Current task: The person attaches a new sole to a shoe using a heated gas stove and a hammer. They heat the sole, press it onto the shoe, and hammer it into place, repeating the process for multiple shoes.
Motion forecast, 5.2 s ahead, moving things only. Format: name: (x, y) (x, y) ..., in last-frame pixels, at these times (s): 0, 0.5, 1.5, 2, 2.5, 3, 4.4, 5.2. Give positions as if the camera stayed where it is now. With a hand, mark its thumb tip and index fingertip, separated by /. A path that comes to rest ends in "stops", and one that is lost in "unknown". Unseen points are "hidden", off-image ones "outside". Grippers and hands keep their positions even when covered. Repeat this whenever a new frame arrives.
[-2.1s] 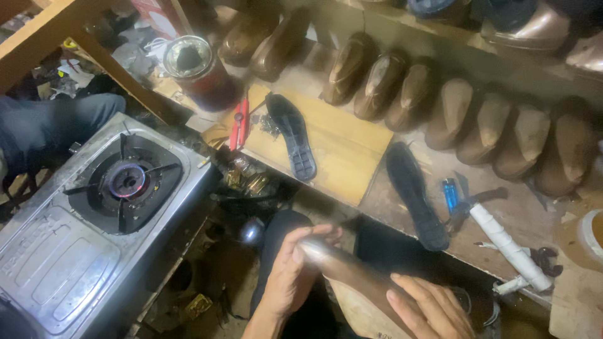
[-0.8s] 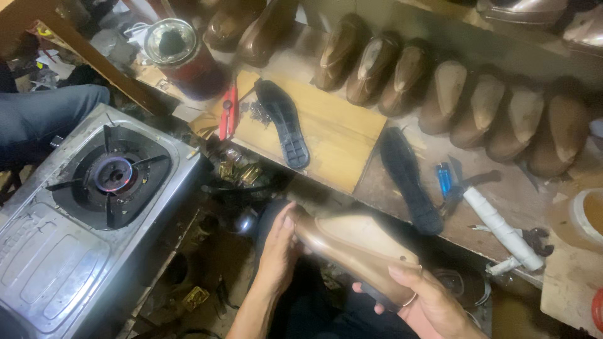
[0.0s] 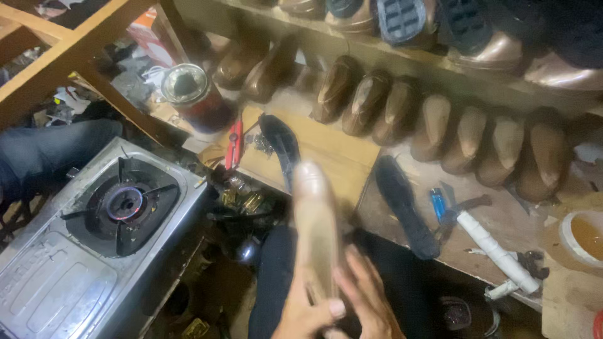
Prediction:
bronze shoe on a last: (317, 240) (279, 123) (308, 75) stops
bronze shoe on a last: (271, 71) (271, 71) (271, 71) (275, 68) (266, 66) (275, 171) (138, 148) (86, 233)
left hand: (336, 303)/(321, 225) (282, 157)/(269, 128) (303, 80)/(305, 69) (274, 84)/(258, 61) (260, 69)/(265, 75) (243, 203)/(267, 188) (131, 191)/(115, 188) (44, 239)/(49, 234)
right hand: (329, 321)/(343, 266) (321, 201)/(328, 171) (320, 198)/(330, 170) (320, 198)/(326, 167) (320, 196)/(326, 167) (320, 197)/(327, 174) (321, 301)/(314, 289) (313, 304)/(311, 293)

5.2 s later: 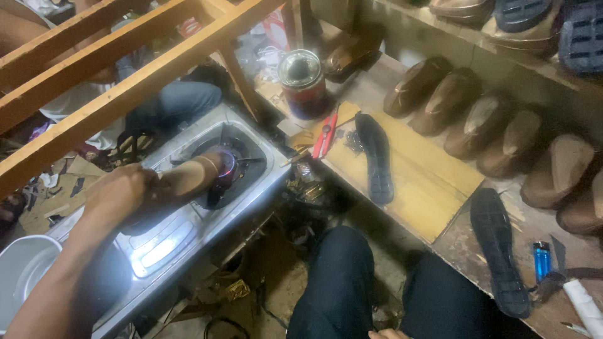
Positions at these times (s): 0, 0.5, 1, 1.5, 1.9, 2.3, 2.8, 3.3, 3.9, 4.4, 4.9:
bronze shoe on a last: (179, 186) (202, 134) (334, 285) (393, 326) (388, 315) (388, 315) (388, 315) (388, 315) (409, 313) (429, 310) outside
black rubber sole: (376, 156) (376, 156) (376, 156) (377, 159) (404, 137) (285, 187) (193, 161) (221, 172) (234, 160) (494, 295) outside
left hand: (153, 184)/(157, 180) (192, 151)/(179, 149) (317, 281)/(325, 277) (382, 308)/(385, 291) (311, 240)/(311, 217) (259, 211)/(246, 189) (177, 182)/(171, 181) (211, 190)/(205, 169) (375, 306)/(387, 298) (436, 329)/(445, 301) outside/(413, 300)
right hand: (359, 323)/(359, 310) (363, 337)/(355, 329) (483, 278)/(487, 261) (375, 210)/(382, 190) (442, 152)/(441, 136) (316, 162)/(305, 155) (286, 168)/(288, 156) (243, 186)/(249, 170) (254, 172)/(262, 154) outside/(465, 286) outside

